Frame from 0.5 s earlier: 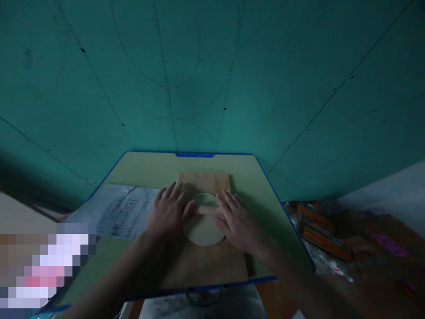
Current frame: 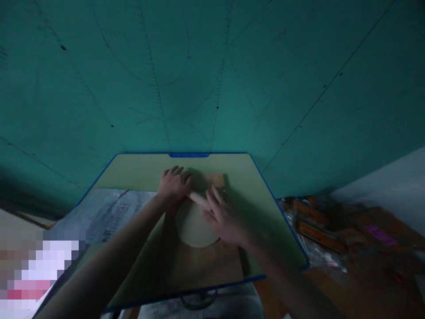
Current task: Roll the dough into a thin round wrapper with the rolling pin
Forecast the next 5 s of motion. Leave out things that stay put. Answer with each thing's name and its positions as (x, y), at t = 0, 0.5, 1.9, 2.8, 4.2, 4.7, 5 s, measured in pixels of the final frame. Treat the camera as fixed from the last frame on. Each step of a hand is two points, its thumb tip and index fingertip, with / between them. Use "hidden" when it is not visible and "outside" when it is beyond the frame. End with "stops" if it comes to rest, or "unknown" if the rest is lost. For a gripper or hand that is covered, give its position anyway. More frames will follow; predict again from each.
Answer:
wooden rolling pin: (199, 200) (218, 204) (195, 242) (181, 219) hidden hidden hidden
left hand: (189, 177)/(189, 175) (215, 171)/(213, 173) (195, 267)/(187, 230) (178, 218)/(175, 200) unknown
right hand: (201, 213)/(203, 192) (220, 211)/(215, 195) (221, 214)/(219, 195) (206, 208)/(205, 194) (202, 199)/(192, 197) (192, 205)/(187, 205) (195, 207)/(186, 201)

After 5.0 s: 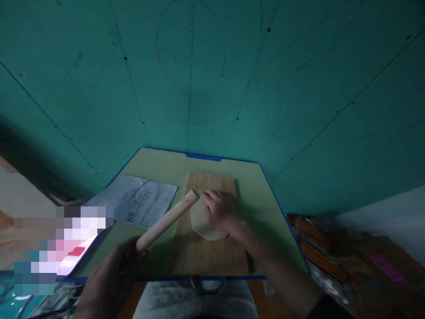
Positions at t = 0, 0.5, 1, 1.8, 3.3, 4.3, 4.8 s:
wooden rolling pin: hidden (165, 204) (187, 202) (187, 202) (187, 202) (179, 220) (208, 209)
right hand: (208, 204)/(200, 197) (212, 197)/(207, 197) (215, 198)/(209, 197) (213, 198)/(210, 198) (214, 204)/(205, 201) (243, 204)/(234, 193) (214, 193)/(214, 183)

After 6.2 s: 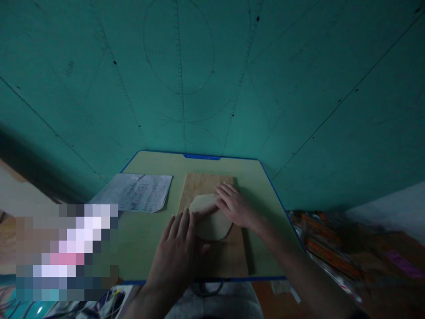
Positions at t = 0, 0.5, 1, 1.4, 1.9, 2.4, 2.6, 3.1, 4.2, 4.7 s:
wooden rolling pin: (203, 214) (207, 193) (209, 205) (208, 218) (208, 224) (207, 230) (205, 219) (205, 247) (209, 228) (210, 233)
left hand: (204, 243)/(196, 215) (201, 185)/(193, 179) (205, 217)/(199, 198) (200, 235)/(198, 215) (195, 236)/(195, 220) (191, 236)/(192, 222) (192, 230)/(192, 218) (187, 255)/(191, 239) (202, 233)/(196, 208) (201, 245)/(196, 216)
right hand: (216, 202)/(213, 190) (215, 180)/(216, 176) (228, 204)/(223, 193) (234, 243)/(228, 217) (232, 254)/(229, 225) (234, 250)/(227, 225) (228, 233)/(225, 216) (231, 257)/(230, 235) (226, 228)/(229, 208) (227, 236)/(230, 212)

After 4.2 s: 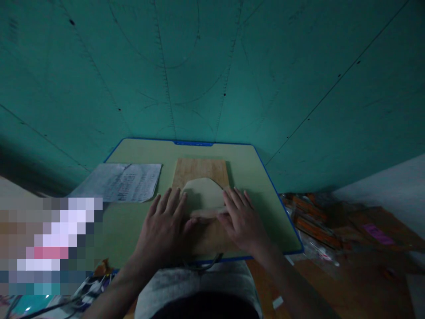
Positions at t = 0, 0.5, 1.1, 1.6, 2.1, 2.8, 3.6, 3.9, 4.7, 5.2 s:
wooden rolling pin: (201, 214) (202, 218) (199, 210) (200, 189) (201, 190) (199, 194) (200, 193) (201, 192) (199, 182) (199, 189)
left hand: (194, 219)/(187, 195) (193, 230)/(187, 203) (188, 201)/(177, 183) (190, 177)/(181, 169) (191, 181)/(186, 173) (192, 190)/(193, 178) (190, 190)/(190, 178) (192, 181)/(188, 175) (188, 156)/(186, 163) (192, 185)/(192, 178)
right hand: (218, 213)/(222, 193) (220, 220)/(222, 197) (214, 201)/(218, 183) (212, 174)/(217, 162) (212, 174)/(213, 166) (211, 173)/(211, 165) (210, 179)/(213, 168) (213, 177)/(215, 166) (211, 159)/(212, 157) (210, 170)/(210, 162)

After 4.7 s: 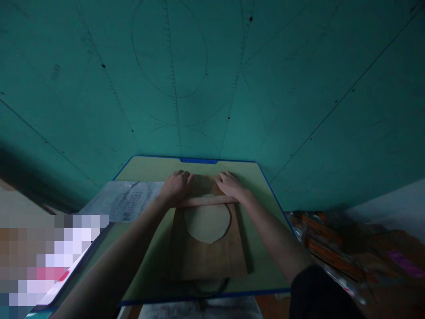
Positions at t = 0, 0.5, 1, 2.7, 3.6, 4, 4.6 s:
wooden rolling pin: (203, 201) (203, 209) (194, 199) (153, 248) (178, 229) (189, 235) (200, 241)
flat round dough: (208, 221) (208, 221) (208, 221) (207, 251) (204, 249) stops
wooden cutting board with metal handle: (207, 226) (207, 226) (207, 226) (204, 260) (200, 256) stops
left hand: (193, 175)/(191, 181) (196, 205)/(196, 196) (175, 220)/(181, 209) (132, 292)/(133, 278) (173, 248)/(179, 238) (203, 269)/(193, 236) (215, 284)/(204, 243)
right hand: (215, 178)/(217, 175) (214, 189)/(214, 180) (218, 175)/(215, 182) (252, 230)/(255, 226) (181, 188)/(181, 191) (198, 212)/(195, 203) (208, 212)/(201, 201)

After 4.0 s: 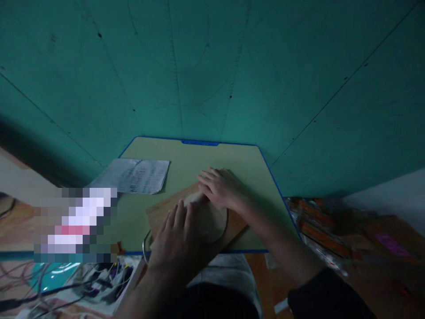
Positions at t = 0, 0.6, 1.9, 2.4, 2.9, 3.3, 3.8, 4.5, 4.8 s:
wooden rolling pin: (191, 206) (201, 211) (217, 225) (209, 201) (218, 209) (224, 202) (229, 191) (222, 183) (218, 197)
wooden cutting board with metal handle: (201, 222) (201, 222) (208, 228) (208, 217) stops
left hand: (203, 232)/(194, 206) (213, 244)/(204, 211) (183, 221)/(181, 200) (183, 230)/(185, 203) (216, 189)/(216, 175) (223, 186)/(221, 172) (235, 173)/(230, 167) (218, 174)/(213, 169) (210, 206)/(209, 186)
right hand: (199, 187)/(197, 180) (208, 188)/(202, 178) (240, 219)/(243, 202) (228, 194)/(225, 179) (223, 223)/(227, 200) (225, 222)/(232, 200) unknown

